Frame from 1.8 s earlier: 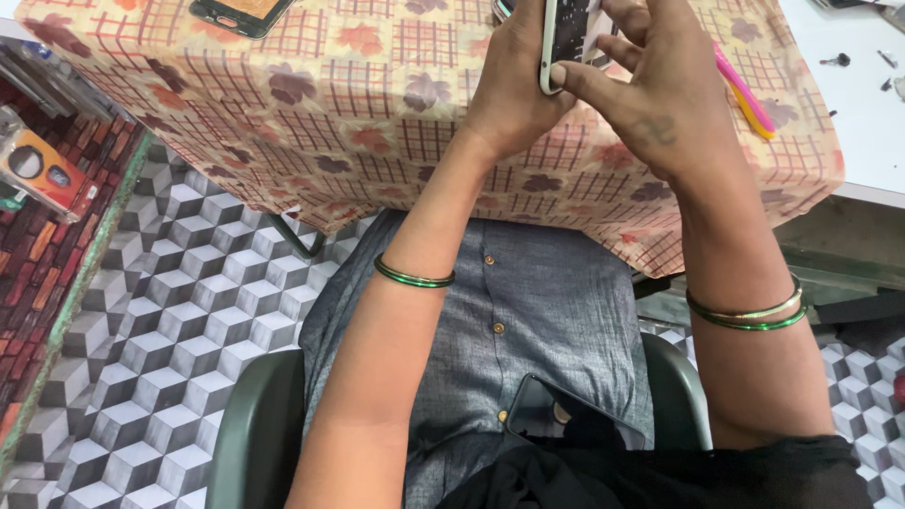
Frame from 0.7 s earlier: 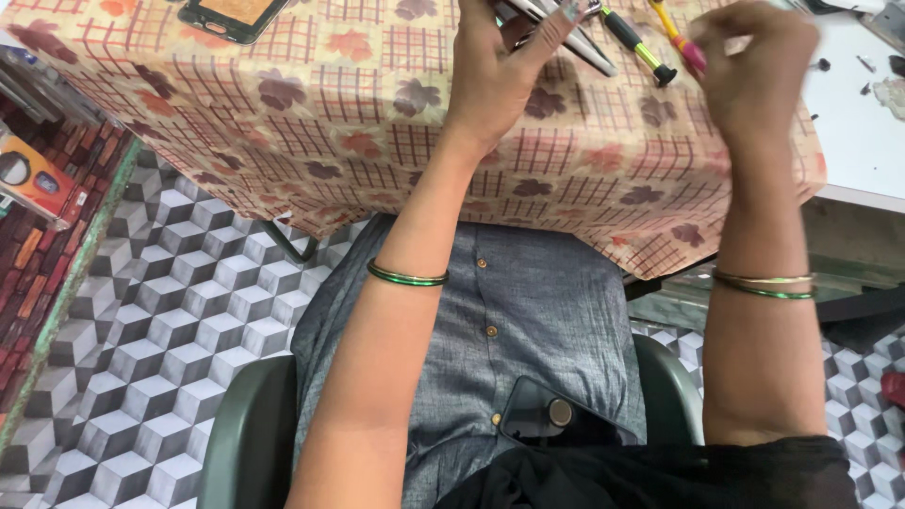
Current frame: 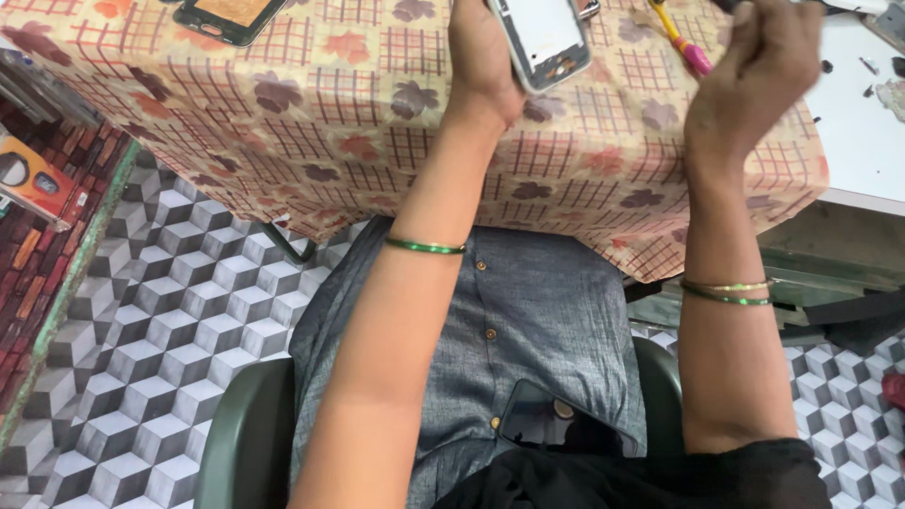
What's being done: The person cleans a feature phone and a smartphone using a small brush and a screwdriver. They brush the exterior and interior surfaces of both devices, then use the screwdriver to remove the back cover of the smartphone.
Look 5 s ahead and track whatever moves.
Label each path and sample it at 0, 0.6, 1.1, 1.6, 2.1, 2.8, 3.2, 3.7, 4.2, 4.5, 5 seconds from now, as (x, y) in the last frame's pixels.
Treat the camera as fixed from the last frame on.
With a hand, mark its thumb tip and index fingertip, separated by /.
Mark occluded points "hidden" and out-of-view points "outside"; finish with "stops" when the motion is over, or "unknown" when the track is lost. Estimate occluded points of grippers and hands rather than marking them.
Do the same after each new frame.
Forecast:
white smartphone: (540, 25) (549, 43) (556, 45) (559, 47) (557, 45) (556, 42) (556, 44) (559, 44) (560, 43) (556, 44) (544, 43)
black and green screwdriver: (735, 6) (645, 144) (614, 136) (581, 149) (559, 150) (551, 150) (546, 151) (538, 151) (536, 150) (535, 152) (677, 88)
left hand: outside outside outside outside outside outside outside outside outside outside outside/(524, 5)
right hand: (745, 13)/(738, 10) (653, 149)/(671, 139) (626, 148)/(641, 133) (583, 157)/(589, 136) (553, 163)/(563, 130) (551, 166)/(556, 133) (542, 169)/(552, 134) (535, 168)/(549, 137) (535, 168)/(552, 135) (534, 165)/(550, 132) (681, 98)/(684, 66)

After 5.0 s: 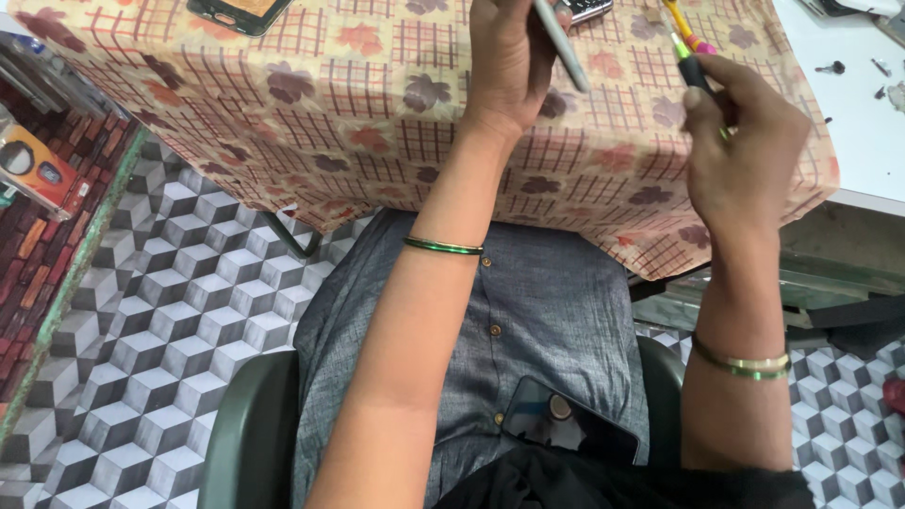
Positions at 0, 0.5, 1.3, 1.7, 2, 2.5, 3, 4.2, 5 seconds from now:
white smartphone: (557, 35) (597, 29) (616, 24) (624, 21) (636, 16) (637, 20) (666, 11) (644, 21) (645, 19)
black and green screwdriver: (697, 81) (659, 68) (674, 88) (684, 101) stops
dark smartphone back cover: hidden (598, 34) (613, 33) (614, 30) (622, 26) (631, 25) (663, 17) (653, 38) (645, 25)
left hand: outside outside/(560, 3) outside/(543, 43) outside outside outside outside (631, 22)/(604, 27) outside/(590, 1)
right hand: (696, 93)/(700, 60) (651, 87)/(655, 73) (644, 47)/(662, 20) (642, 50)/(665, 30) (646, 49)/(671, 27) (669, 47)/(682, 29) (682, 24)/outside (708, 35)/(706, 20) (642, 24)/outside

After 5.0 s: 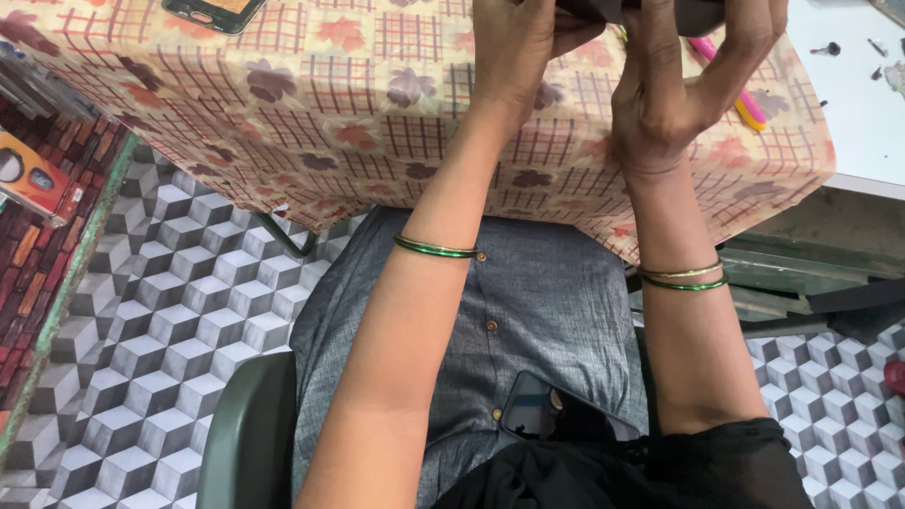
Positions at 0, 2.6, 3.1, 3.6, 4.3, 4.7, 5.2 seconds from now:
white smartphone: (636, 7) (520, 11) (532, 22) outside (549, 35) (578, 21) (564, 30)
dark smartphone back cover: (636, 13) (514, 11) (732, 3) (639, 34) (631, 22) stops
left hand: outside outside outside (362, 9)/outside outside outside outside
right hand: (633, 12)/outside outside outside (668, 44)/(682, 46) (623, 22)/outside (632, 28)/(654, 11) (555, 101)/(587, 102)

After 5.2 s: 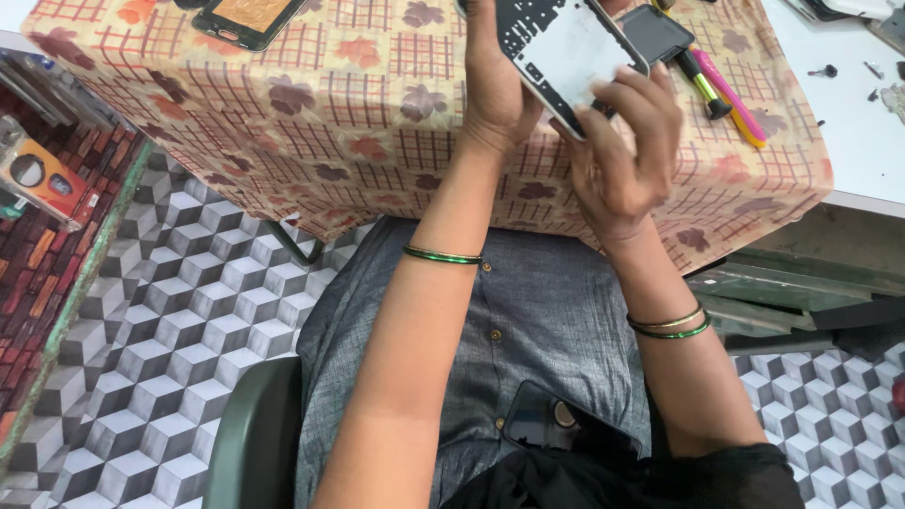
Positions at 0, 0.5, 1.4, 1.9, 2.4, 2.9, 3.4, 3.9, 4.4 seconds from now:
white smartphone: (568, 51) (555, 60) (637, 24) (639, 24) (564, 39) (556, 49) (558, 55) (559, 53) (566, 61)
black and green screwdriver: (696, 75) (696, 75) (696, 75) (696, 75) (696, 75) (687, 62) (715, 14) (642, 75) (645, 53)
left hand: outside outside outside/(582, 2) outside outside/(546, 6) outside outside outside outside
right hand: (560, 117)/(590, 118) (587, 114)/(598, 91) (672, 43)/(669, 33) (657, 55)/(668, 46) (585, 112)/(606, 75) (708, 78)/(700, 53) (746, 23)/(740, 9) (689, 81)/(687, 64) (708, 79)/(693, 57)

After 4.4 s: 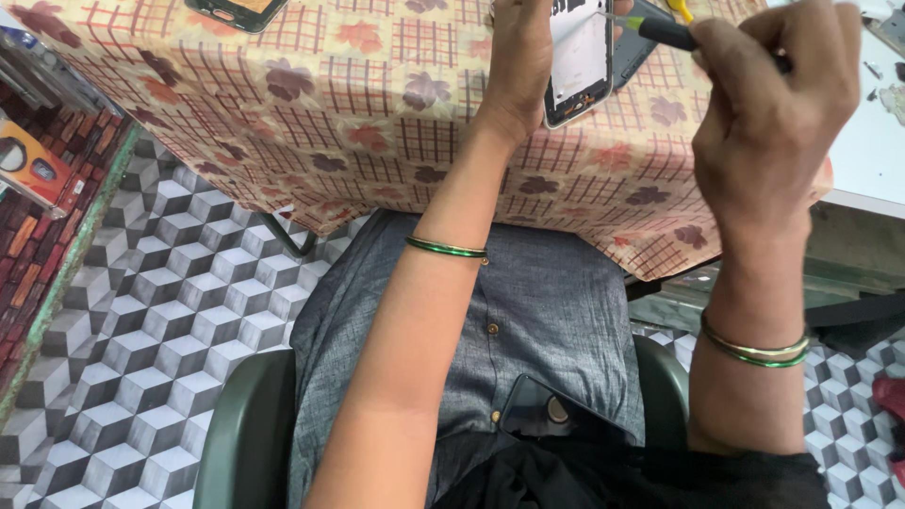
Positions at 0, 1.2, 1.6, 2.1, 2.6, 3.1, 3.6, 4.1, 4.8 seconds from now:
white smartphone: (578, 51) (571, 22) outside (587, 4) (570, 19) (577, 19) (587, 6) (588, 10) (626, 71)
black and green screwdriver: (684, 38) outside (724, 71) (730, 56) (624, 30) (650, 19) (753, 22) (668, 24) (828, 80)
left hand: outside outside outside outside outside outside outside outside (582, 82)/outside
right hand: (724, 72)/(712, 49) (759, 3)/(748, 18) (771, 31)/(760, 42) (678, 37)/(674, 67) (603, 14)/outside outside outside (581, 74)/(647, 36) (882, 132)/(793, 35)

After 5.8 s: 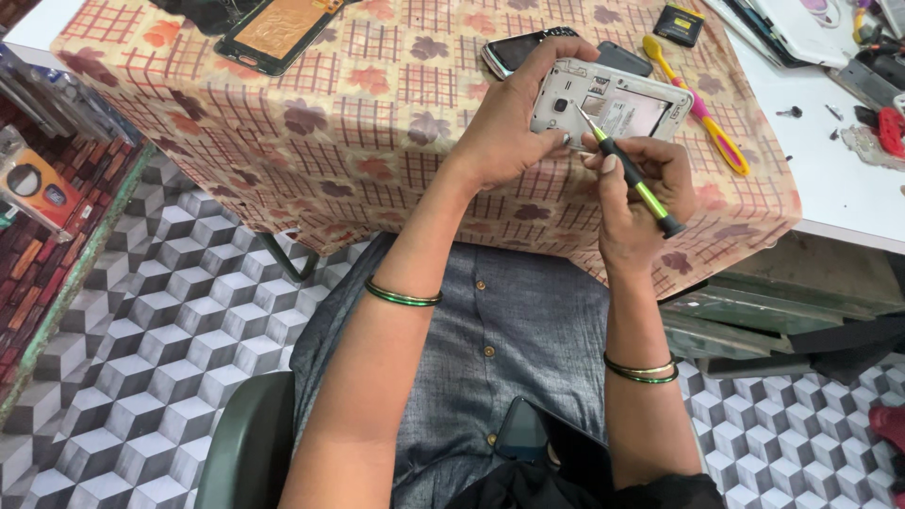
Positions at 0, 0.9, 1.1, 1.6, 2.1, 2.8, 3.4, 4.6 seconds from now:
black and green screwdriver: (628, 170) (648, 165) (638, 165) (631, 163) (652, 137) (644, 145) (637, 161) (617, 173)
right hand: (613, 155)/(628, 148) (628, 153)/(640, 142) (619, 155)/(632, 140) (611, 147)/(623, 135) (610, 125)/(618, 113) (618, 137)/(630, 135) (622, 153)/(627, 147) (606, 165)/(607, 167)

